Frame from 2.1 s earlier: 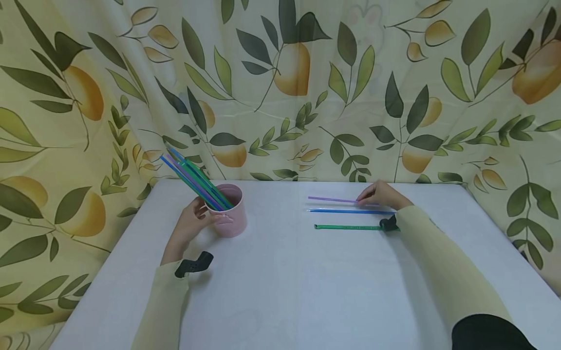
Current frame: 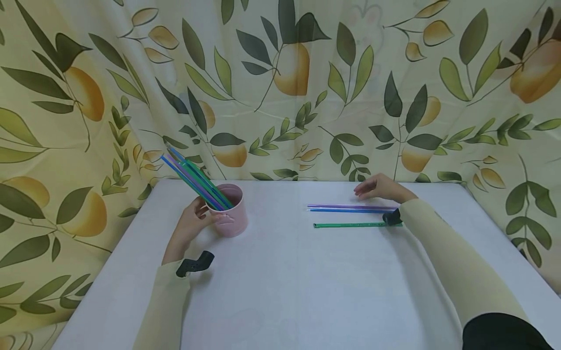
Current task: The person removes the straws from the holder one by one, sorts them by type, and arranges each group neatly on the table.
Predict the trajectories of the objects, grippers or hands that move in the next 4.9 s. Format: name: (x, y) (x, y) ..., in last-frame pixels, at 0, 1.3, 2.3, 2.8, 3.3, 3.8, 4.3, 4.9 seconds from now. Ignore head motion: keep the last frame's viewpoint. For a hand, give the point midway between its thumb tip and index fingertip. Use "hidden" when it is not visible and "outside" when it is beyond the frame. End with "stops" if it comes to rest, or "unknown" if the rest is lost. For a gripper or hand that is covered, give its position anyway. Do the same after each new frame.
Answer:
right hand: (366, 195) (317, 166) (249, 168) (230, 171) (224, 176) (221, 180) stops

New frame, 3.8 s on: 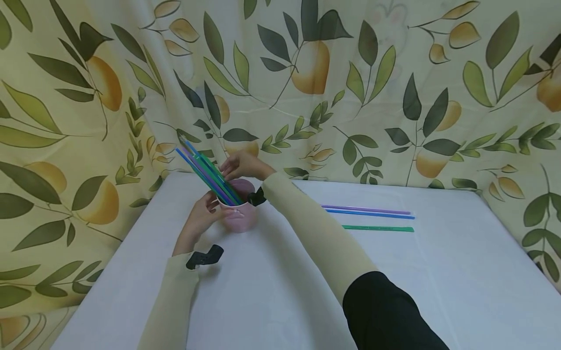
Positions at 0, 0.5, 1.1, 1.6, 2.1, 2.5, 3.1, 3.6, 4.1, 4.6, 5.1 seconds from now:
green wrapped straw: (218, 180) (219, 180) (220, 179) (226, 164) (222, 145) (224, 124) (260, 133) (293, 157) (331, 183) (356, 203) (368, 218)
right hand: (234, 176) (235, 182) (235, 180) (237, 166) (233, 144) (234, 125) (271, 134) (304, 157) (337, 181) (361, 203) (374, 218)

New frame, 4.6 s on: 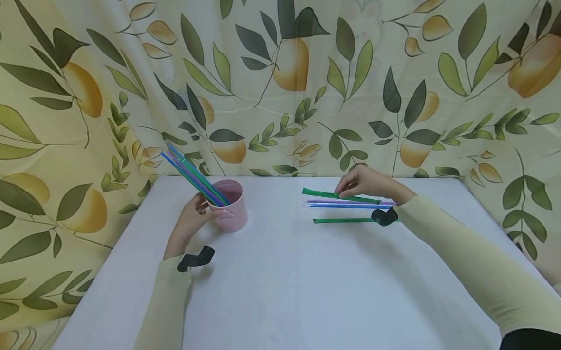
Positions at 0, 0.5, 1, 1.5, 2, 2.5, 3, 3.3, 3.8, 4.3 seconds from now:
green wrapped straw: (342, 196) (353, 212) (358, 220) (357, 222) (359, 225) (362, 226) (363, 233) (358, 235) stops
right hand: (347, 196) (360, 211) (364, 218) (364, 220) (366, 226) (373, 227) (372, 228) (370, 224) (357, 206) (332, 186)

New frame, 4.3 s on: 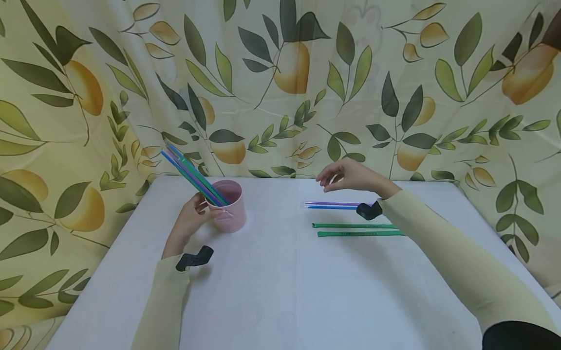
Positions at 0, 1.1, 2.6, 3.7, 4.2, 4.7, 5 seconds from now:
blue straw: (198, 179) (198, 179) (198, 179) (203, 178) (205, 172) (212, 158) (219, 148)
right hand: (330, 187) (264, 171) (219, 177) (218, 183) (218, 176) (224, 163) (230, 152)

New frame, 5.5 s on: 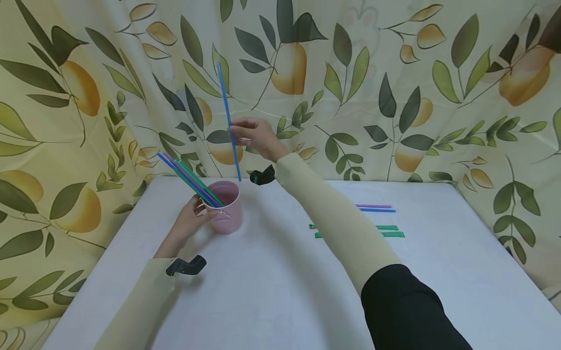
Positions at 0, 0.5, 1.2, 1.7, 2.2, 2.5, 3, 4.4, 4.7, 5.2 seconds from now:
blue straw: (230, 122) (263, 112) (310, 139) (322, 158) (334, 181) (345, 186) (351, 192) (355, 201) (356, 202) (374, 207)
right hand: (241, 128) (274, 118) (320, 143) (329, 160) (339, 179) (350, 185) (356, 192) (354, 200) (354, 200) (354, 195)

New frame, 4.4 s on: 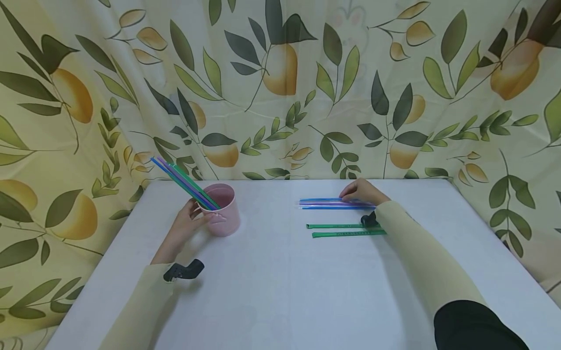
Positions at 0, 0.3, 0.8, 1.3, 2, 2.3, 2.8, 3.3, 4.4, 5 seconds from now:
right hand: (351, 199) (350, 199) (350, 194) (344, 180) (298, 161) (272, 156) (240, 154) (216, 168) (206, 185) (208, 185)

